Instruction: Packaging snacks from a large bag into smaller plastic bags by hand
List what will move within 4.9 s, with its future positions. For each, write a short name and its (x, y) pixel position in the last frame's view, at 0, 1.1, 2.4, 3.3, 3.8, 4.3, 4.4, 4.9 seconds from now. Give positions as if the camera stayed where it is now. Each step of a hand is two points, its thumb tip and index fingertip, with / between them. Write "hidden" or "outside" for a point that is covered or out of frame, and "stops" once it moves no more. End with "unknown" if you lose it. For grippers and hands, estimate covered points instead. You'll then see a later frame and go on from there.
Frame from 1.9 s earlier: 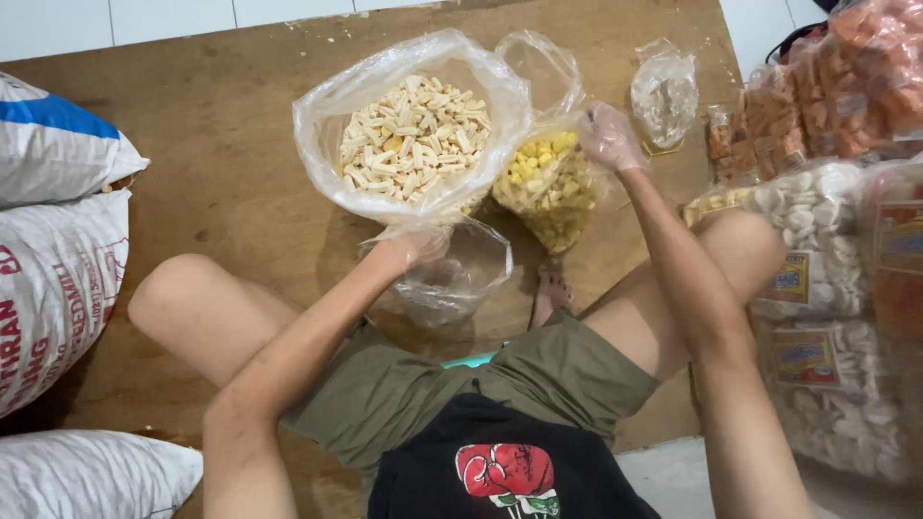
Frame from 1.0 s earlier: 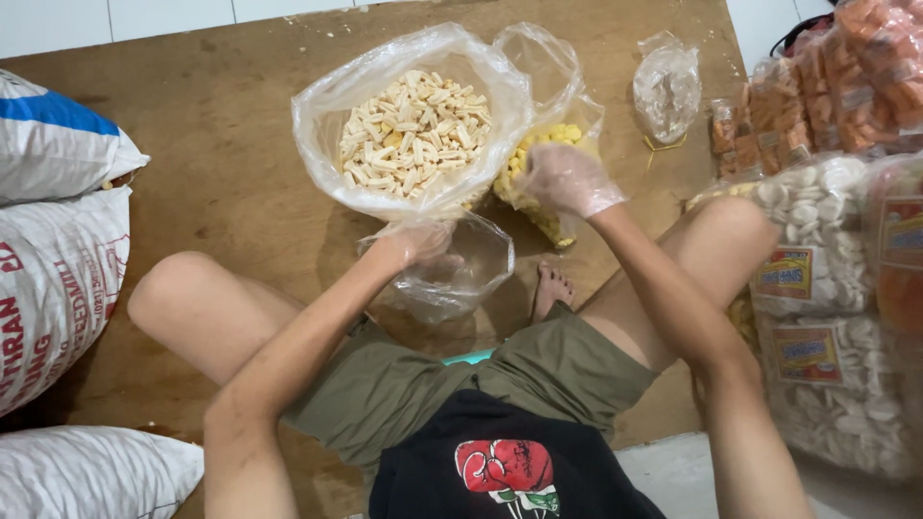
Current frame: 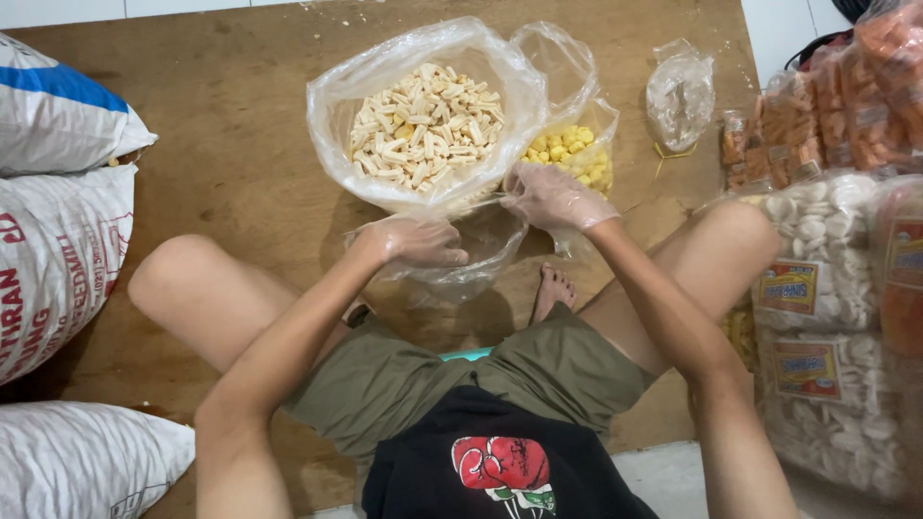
open clear plastic bag, nearly empty: (464, 252) (468, 268) (466, 267) (453, 274) (452, 264) stops
left hand: (464, 271)/(438, 265) (444, 296)/(440, 275) (439, 264)/(431, 260) (430, 284)/(414, 253) (430, 178)/(424, 167) (424, 148)/(421, 133) (427, 152)/(424, 139) (446, 203)/(439, 198)
right hand: (501, 206)/(509, 200) (503, 206)/(523, 193) (518, 242)/(517, 217) (498, 242)/(496, 235) (470, 165)/(471, 153) (473, 141)/(463, 131) (476, 138)/(465, 132) (473, 230)/(469, 220)

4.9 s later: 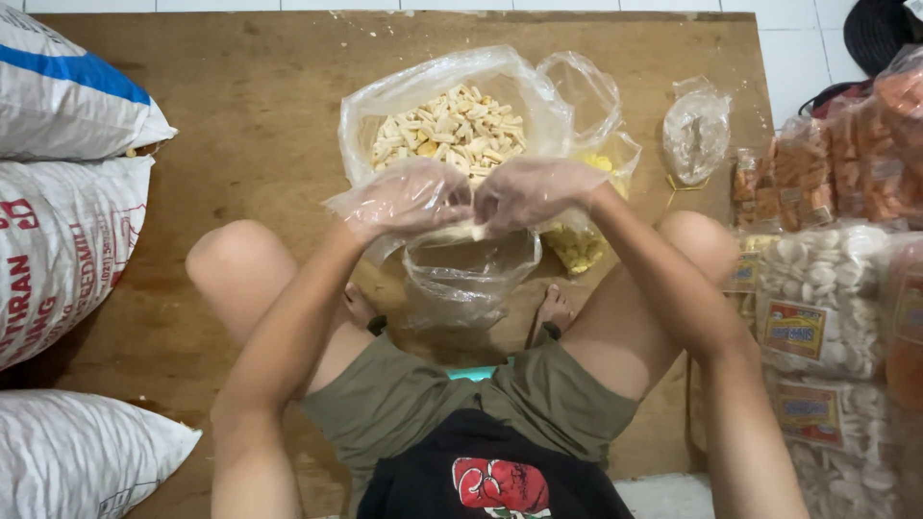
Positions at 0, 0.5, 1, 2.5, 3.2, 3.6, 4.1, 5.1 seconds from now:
left hand: (468, 214)/(460, 209) (426, 149)/(416, 144) (434, 164)/(419, 148) (484, 242)/(475, 241) (449, 162)/(444, 166) (455, 166)/(449, 168) (461, 172)/(460, 174) (501, 175)/(505, 174)
right hand: (492, 242)/(487, 232) (488, 182)/(482, 172) (464, 167)/(461, 162) (492, 240)/(484, 236) (478, 169)/(479, 157) (472, 175)/(466, 168) (463, 178)/(470, 168) (491, 231)/(495, 219)

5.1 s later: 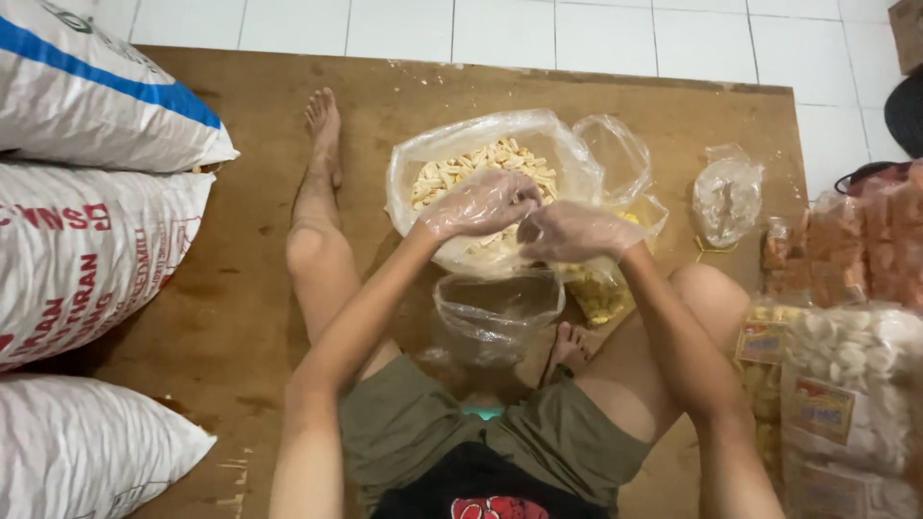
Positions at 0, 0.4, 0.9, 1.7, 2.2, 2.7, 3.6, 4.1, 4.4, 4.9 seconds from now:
left hand: (532, 211)/(536, 211) (494, 190)/(496, 184) (457, 202)/(454, 198) (469, 208)/(462, 203) (501, 210)/(499, 206) (502, 237)/(501, 233) (479, 211)/(475, 200) (478, 218)/(468, 208) (476, 214)/(465, 211) (467, 216)/(460, 208)
right hand: (517, 261)/(522, 251) (518, 213)/(517, 198) (489, 183)/(486, 173) (480, 198)/(482, 195) (507, 213)/(503, 205) (513, 280)/(510, 272) (486, 218)/(488, 207) (490, 227)/(486, 208) (487, 214)/(489, 206) (507, 208)/(500, 195)

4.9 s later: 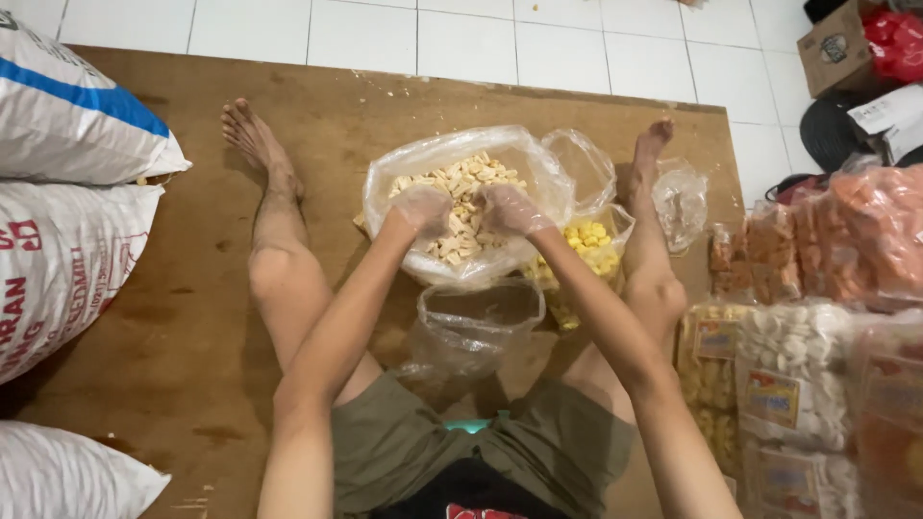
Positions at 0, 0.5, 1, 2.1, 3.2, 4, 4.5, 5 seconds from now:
left hand: (443, 232)/(435, 224) (454, 230)/(458, 211) (480, 261)/(478, 262) (415, 229)/(408, 214) (486, 253)/(480, 253) (445, 233)/(443, 213) (449, 258)/(452, 237) (457, 244)/(450, 237)
right hand: (482, 223)/(474, 210) (488, 238)/(480, 227) (491, 250)/(489, 239) (460, 242)/(454, 232) (492, 253)/(488, 235) (495, 235)/(490, 221) (470, 251)/(463, 229) (474, 243)/(468, 233)

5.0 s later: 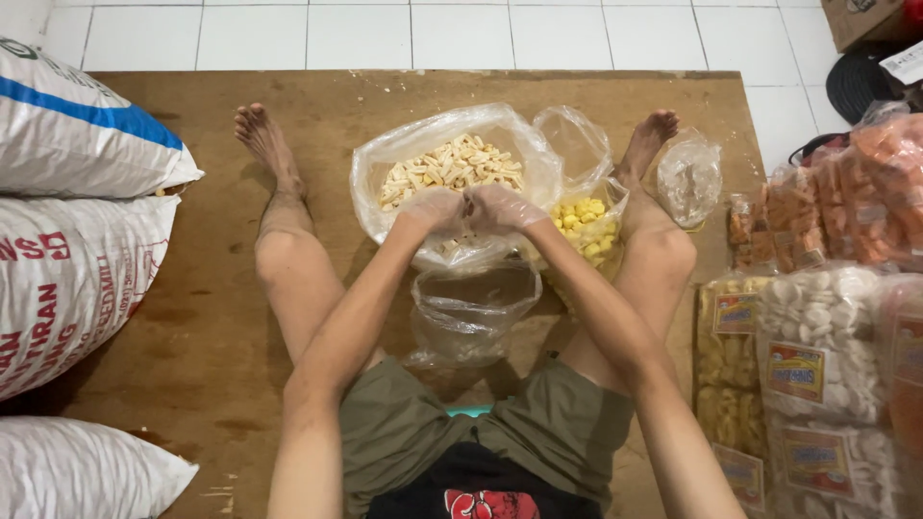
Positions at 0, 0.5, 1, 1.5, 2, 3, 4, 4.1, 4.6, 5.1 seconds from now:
left hand: (456, 230)/(450, 225) (469, 216)/(468, 211) (486, 260)/(489, 259) (407, 178)/(390, 132) (387, 146)/(388, 165) (385, 208)/(379, 187) (443, 245)/(446, 216) (430, 259)/(437, 235) (443, 243)/(437, 241) (459, 225)/(451, 222)
right hand: (473, 228)/(468, 219) (472, 217)/(470, 191) (496, 279)/(474, 253) (518, 159)/(541, 151) (526, 144)/(529, 155) (522, 199)/(524, 197) (490, 263)/(484, 225) (497, 249)/(494, 224) (480, 259)/(487, 237) (457, 237)/(453, 227)

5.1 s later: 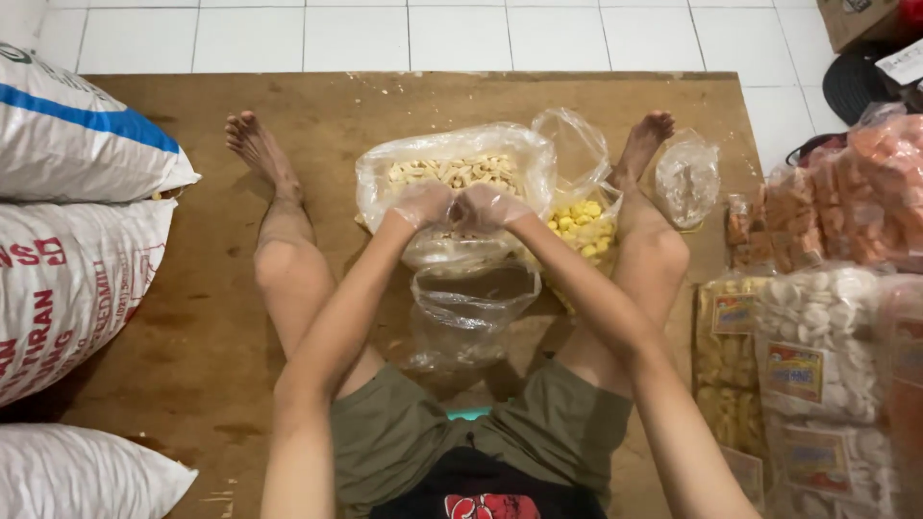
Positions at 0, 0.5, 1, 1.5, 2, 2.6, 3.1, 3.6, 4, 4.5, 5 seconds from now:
left hand: (457, 223)/(449, 220) (460, 212)/(457, 207) (450, 215)/(449, 208) (431, 235)/(438, 210) (439, 214)/(447, 213) (461, 223)/(455, 218) (415, 208)/(438, 205) (441, 208)/(437, 209) (435, 212)/(429, 210) (450, 209)/(436, 210) (462, 214)/(457, 210)
right hand: (455, 235)/(451, 226) (467, 211)/(472, 202) (476, 232)/(469, 223) (490, 226)/(491, 215) (483, 218)/(476, 223) (471, 222)/(473, 210) (474, 228)/(475, 217) (454, 235)/(456, 223) (455, 232)/(454, 227) (436, 222)/(440, 211) (467, 222)/(467, 205)

